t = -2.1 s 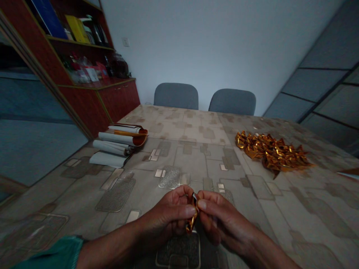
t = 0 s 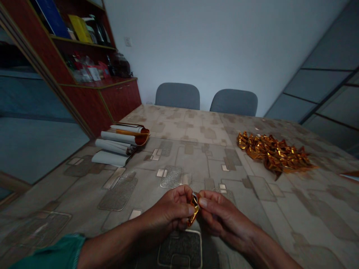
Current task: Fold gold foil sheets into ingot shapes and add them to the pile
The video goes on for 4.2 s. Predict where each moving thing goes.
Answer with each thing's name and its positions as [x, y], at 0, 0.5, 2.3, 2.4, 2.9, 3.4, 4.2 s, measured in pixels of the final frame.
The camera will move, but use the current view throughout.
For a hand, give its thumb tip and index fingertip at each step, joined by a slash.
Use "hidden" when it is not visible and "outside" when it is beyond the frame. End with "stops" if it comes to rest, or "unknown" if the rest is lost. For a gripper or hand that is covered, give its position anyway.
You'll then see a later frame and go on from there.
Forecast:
gold foil ingot: [194, 209] [200, 190] [194, 209] [193, 209] [196, 208] [196, 200] [198, 212]
left hand: [200, 211]/[192, 203] [199, 206]/[198, 194] [193, 205]/[196, 198] [193, 204]/[195, 196] [195, 206]/[198, 193] [196, 200]/[203, 196] [200, 212]/[207, 216]
right hand: [199, 199]/[200, 209] [209, 187]/[207, 198] [202, 208]/[204, 214] [201, 209]/[201, 213] [202, 207]/[193, 213] [213, 195]/[204, 205] [200, 214]/[196, 200]

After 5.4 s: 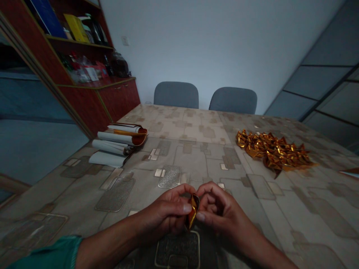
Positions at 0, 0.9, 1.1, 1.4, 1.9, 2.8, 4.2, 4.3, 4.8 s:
gold foil ingot: [192, 211] [194, 219] [193, 220] [193, 218] [193, 215] [192, 216] [195, 212] [194, 214] [192, 215]
left hand: [194, 208]/[196, 197] [197, 216]/[197, 204] [198, 216]/[196, 203] [198, 210]/[196, 202] [196, 200]/[196, 202] [198, 212]/[195, 201] [193, 207]/[196, 195] [195, 209]/[196, 197] [197, 211]/[195, 200]
right hand: [195, 215]/[197, 202] [198, 219]/[193, 221] [196, 219]/[189, 220] [195, 213]/[190, 220] [196, 209]/[191, 222] [195, 214]/[195, 222] [199, 210]/[198, 218] stops

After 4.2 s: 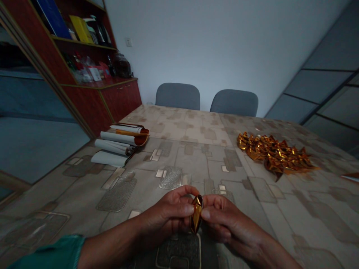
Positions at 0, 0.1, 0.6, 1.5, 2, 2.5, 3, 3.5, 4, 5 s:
gold foil ingot: [196, 214] [196, 215] [194, 217] [194, 218] [199, 212] [193, 220] [200, 200] [192, 187] [197, 195] [199, 200]
left hand: [195, 208]/[198, 196] [197, 210]/[197, 199] [199, 212]/[196, 202] [199, 218]/[196, 204] [195, 205]/[198, 194] [199, 220]/[196, 205] [196, 203]/[199, 190] [195, 194]/[197, 183] [196, 201]/[193, 192] [196, 202]/[201, 191]
right hand: [201, 211]/[200, 219] [199, 213]/[200, 221] [195, 217]/[200, 220] [194, 217]/[199, 222] [204, 211]/[203, 219] [194, 219]/[197, 222] [206, 201]/[202, 205] [201, 196]/[197, 192] [201, 202]/[200, 197] [198, 208]/[206, 209]

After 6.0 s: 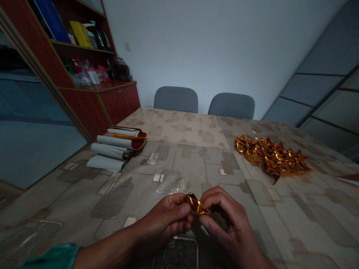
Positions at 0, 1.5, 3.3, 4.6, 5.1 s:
gold foil ingot: [196, 205] [195, 209] [195, 220] stops
left hand: [193, 206]/[196, 208] [192, 211]/[202, 214] [193, 214]/[198, 225] [195, 219]/[199, 228] unknown
right hand: [200, 214]/[201, 217] [200, 224]/[193, 218] [199, 212]/[192, 222] [195, 219]/[189, 225] [199, 211]/[193, 228]

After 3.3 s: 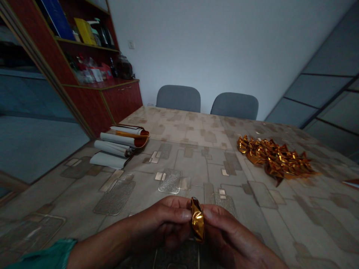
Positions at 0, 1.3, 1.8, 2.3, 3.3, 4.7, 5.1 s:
gold foil ingot: [197, 220] [200, 220] [199, 220] [198, 218] [201, 210] [194, 218] [193, 220]
right hand: [201, 212]/[194, 222] [197, 219]/[191, 225] [202, 211]/[195, 228] [201, 208]/[194, 225] [204, 215]/[194, 210] [201, 209]/[199, 203] [202, 212]/[198, 206]

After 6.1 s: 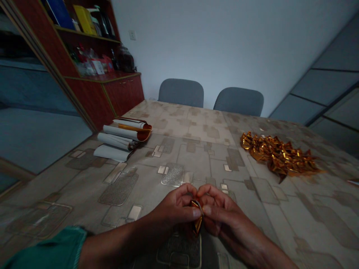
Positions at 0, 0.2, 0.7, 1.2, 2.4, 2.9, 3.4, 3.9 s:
gold foil ingot: [197, 216] [198, 211] [201, 204] [197, 210] [203, 203] stops
left hand: [202, 212]/[198, 200] [202, 205]/[199, 198] [198, 201]/[201, 192] [202, 209]/[200, 198] [204, 206]/[199, 194] [204, 205]/[199, 195] [201, 204]/[198, 194] [202, 202]/[197, 194]
right hand: [203, 209]/[200, 199] [203, 203]/[200, 196] [207, 200]/[205, 191] [204, 204]/[202, 198] [202, 196]/[203, 197] [204, 198]/[203, 195] [203, 199]/[202, 196] [201, 193]/[202, 196]

